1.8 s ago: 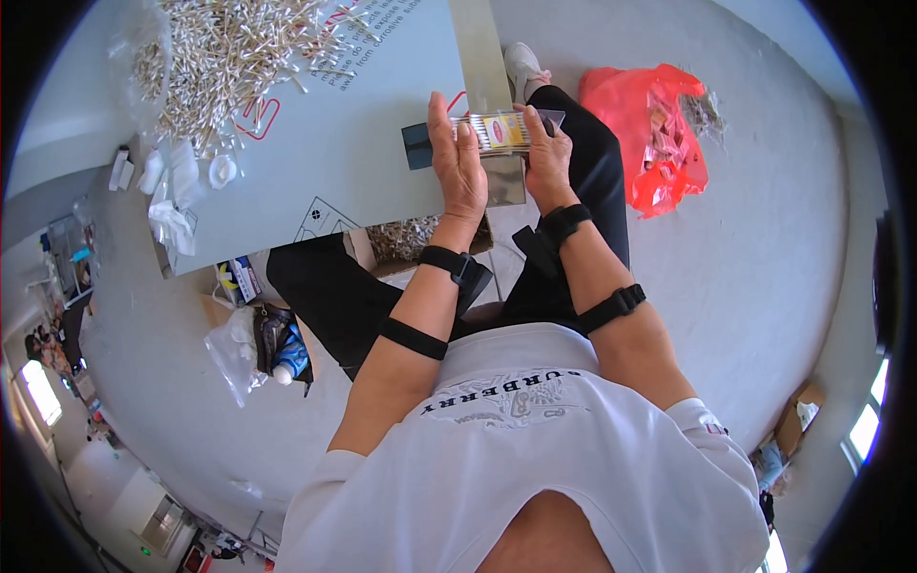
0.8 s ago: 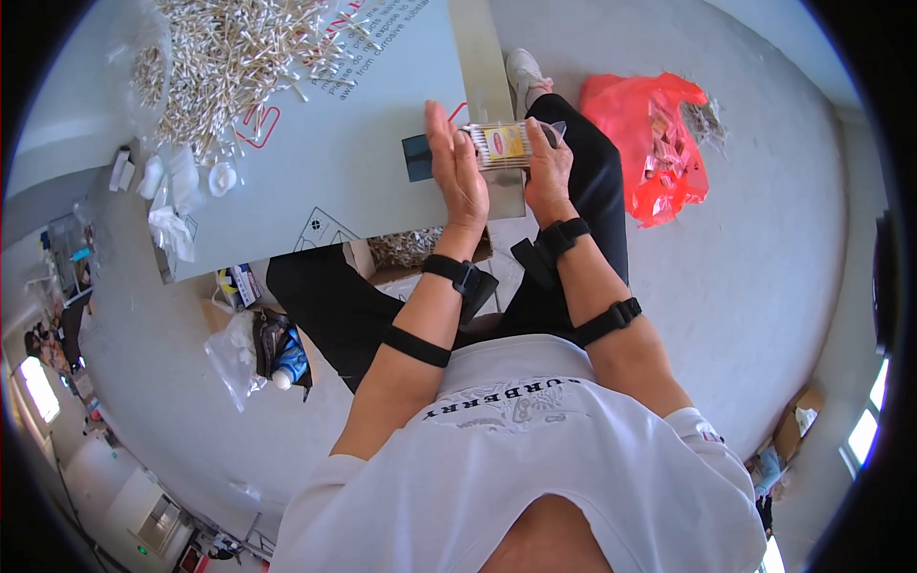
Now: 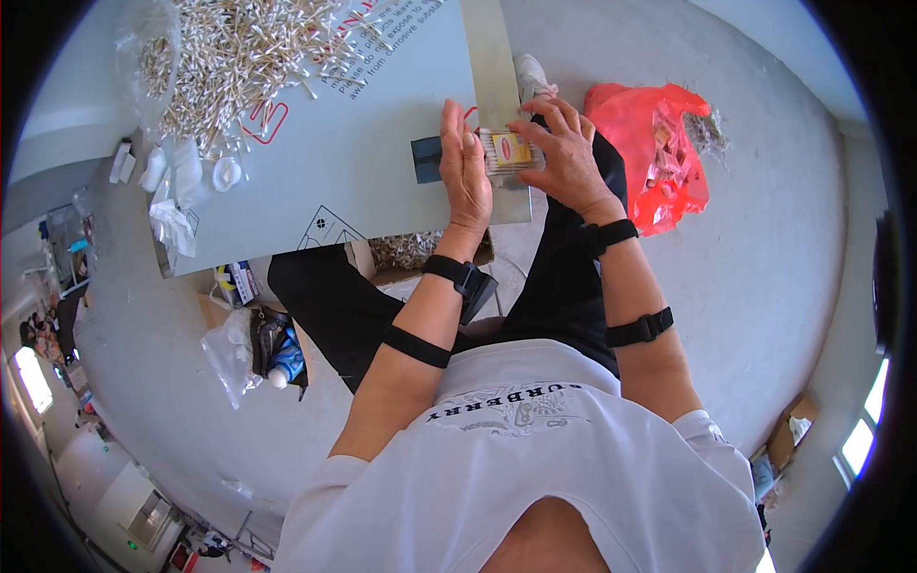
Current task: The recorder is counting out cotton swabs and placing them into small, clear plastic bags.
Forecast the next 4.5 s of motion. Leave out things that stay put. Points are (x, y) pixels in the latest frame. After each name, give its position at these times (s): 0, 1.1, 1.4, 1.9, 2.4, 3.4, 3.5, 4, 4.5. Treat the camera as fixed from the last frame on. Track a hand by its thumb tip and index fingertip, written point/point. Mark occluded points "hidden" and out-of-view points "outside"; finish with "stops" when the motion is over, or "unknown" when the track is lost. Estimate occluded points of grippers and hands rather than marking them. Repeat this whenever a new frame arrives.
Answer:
clear plastic bag of cotton swabs with yellow label: (512, 149) (499, 151) (463, 131) stops
right hand: (529, 172)/(515, 125) (538, 136)/(531, 143) (548, 115)/(561, 105) (381, 94)/(383, 88) (358, 71)/(372, 50) (396, 97)/(399, 90) (393, 92)/(396, 83) (397, 100)/(400, 96) (398, 110)/(394, 106)

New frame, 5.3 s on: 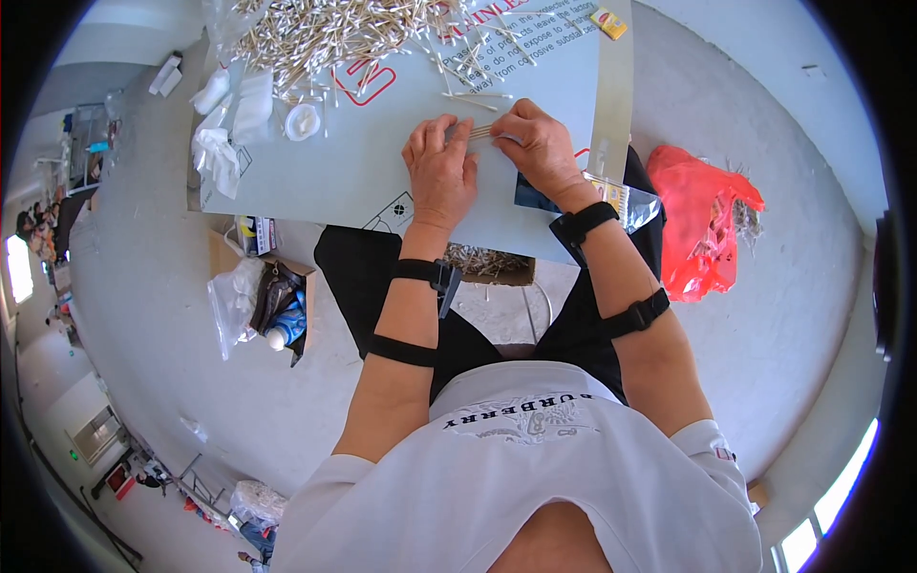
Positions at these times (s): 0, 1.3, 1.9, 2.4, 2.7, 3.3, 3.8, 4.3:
single cotton swab: (471, 102) (471, 102) (471, 102) (473, 107) (480, 120) (479, 133) (481, 135) hidden
left hand: (471, 159)/(472, 122) (473, 157)/(472, 123) (474, 163)/(474, 136) (435, 98)/(431, 90) (441, 91)/(433, 89) (445, 121)/(444, 119) (460, 127)/(459, 123) (461, 127)/(462, 123)
right hand: (500, 142)/(499, 136) (502, 143)/(500, 130) (504, 136)/(504, 126) (497, 109)/(496, 100) (501, 118)/(498, 114) (502, 131)/(500, 129) (505, 133)/(504, 126) (489, 111)/(487, 108)

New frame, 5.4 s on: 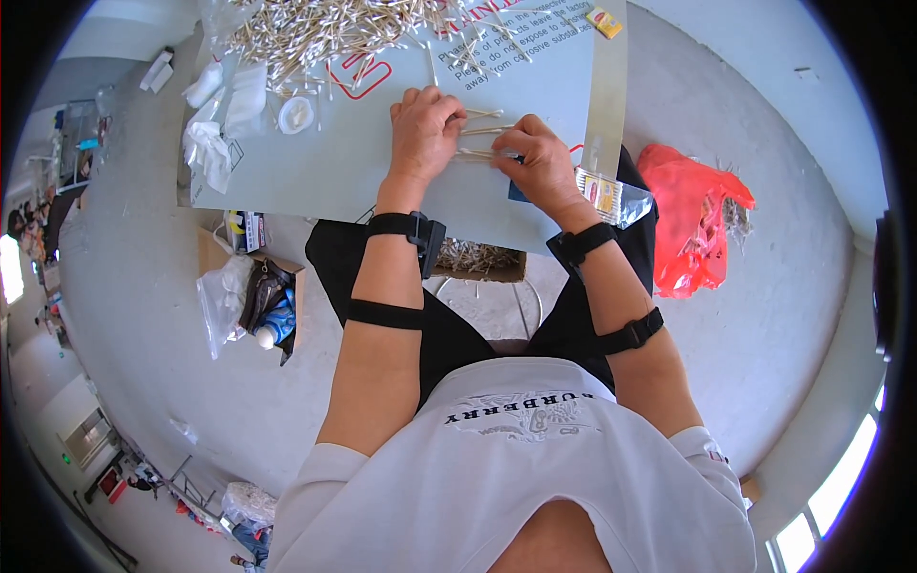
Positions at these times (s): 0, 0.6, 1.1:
left hand: (460, 123)/(461, 116) (457, 114)/(450, 103) (419, 106)/(420, 105)
right hand: (502, 156)/(501, 146) (490, 114)/(488, 112) (496, 126)/(496, 125)

